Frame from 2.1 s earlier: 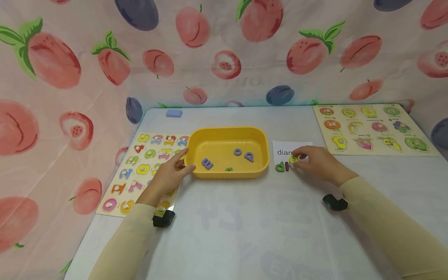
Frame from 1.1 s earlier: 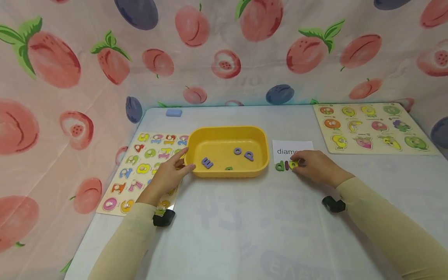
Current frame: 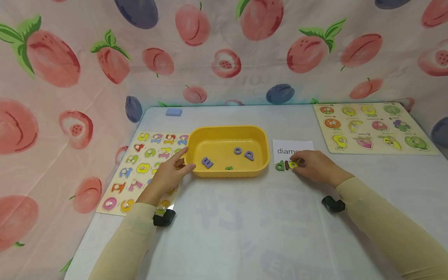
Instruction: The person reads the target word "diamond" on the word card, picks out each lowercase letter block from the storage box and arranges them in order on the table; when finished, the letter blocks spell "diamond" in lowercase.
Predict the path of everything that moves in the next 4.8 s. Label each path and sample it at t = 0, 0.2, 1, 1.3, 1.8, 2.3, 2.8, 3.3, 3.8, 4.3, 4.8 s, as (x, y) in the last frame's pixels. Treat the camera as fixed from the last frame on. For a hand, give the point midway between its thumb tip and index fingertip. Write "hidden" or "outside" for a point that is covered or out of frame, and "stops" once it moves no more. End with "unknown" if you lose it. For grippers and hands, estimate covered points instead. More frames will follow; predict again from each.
right hand: (292, 165) (292, 165) (286, 166) (286, 166) (286, 166) (285, 166) (290, 166) (291, 166) (289, 153) (258, 150) (225, 156)

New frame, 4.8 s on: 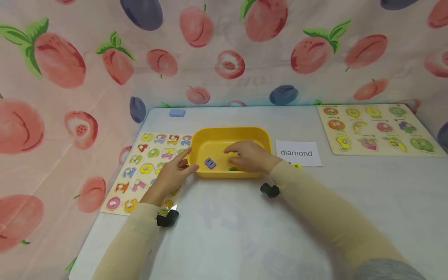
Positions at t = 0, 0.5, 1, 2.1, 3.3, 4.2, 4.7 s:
purple letter m block: (210, 163) (210, 163) (209, 163) (214, 159) (214, 160) (230, 148) (263, 142)
right hand: (228, 156) (213, 157) (208, 160) (213, 158) (216, 158) (233, 148) (266, 143)

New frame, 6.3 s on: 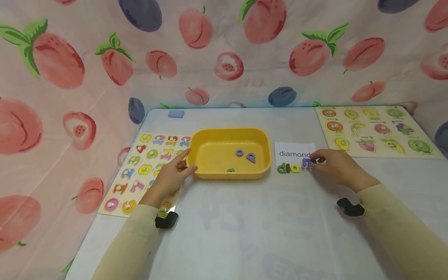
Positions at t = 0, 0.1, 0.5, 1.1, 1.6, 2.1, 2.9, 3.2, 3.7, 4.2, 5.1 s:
right hand: (310, 163) (311, 163) (311, 166) (309, 168) (308, 168) (307, 168) (307, 169) (307, 169) (308, 158) (289, 150) (240, 153)

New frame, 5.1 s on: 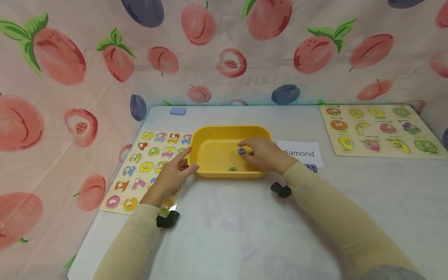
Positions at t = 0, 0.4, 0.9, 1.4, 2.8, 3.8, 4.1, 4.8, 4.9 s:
purple letter o block: (242, 151) (242, 151) (241, 151) (243, 153) (243, 156) (242, 160) (242, 160) (239, 156) (239, 155)

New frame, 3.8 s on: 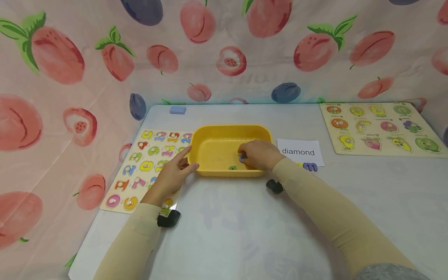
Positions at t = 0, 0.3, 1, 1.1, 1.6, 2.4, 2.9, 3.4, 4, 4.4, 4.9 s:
purple letter o block: (242, 159) (242, 159) (239, 155) (239, 154) (256, 146) (311, 151) (322, 160) (323, 165) stops
right hand: (242, 158) (241, 158) (238, 154) (238, 153) (257, 147) (310, 152) (321, 161) (322, 165) (322, 167) (322, 164) (311, 156)

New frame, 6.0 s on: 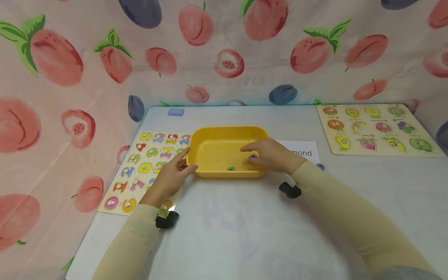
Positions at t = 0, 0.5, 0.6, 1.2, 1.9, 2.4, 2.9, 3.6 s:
green letter n block: (231, 169) (231, 169) (231, 169) (231, 169) (232, 166) (231, 163) stops
right hand: (245, 156) (232, 160) (230, 160) (228, 161) (228, 158) (229, 163) stops

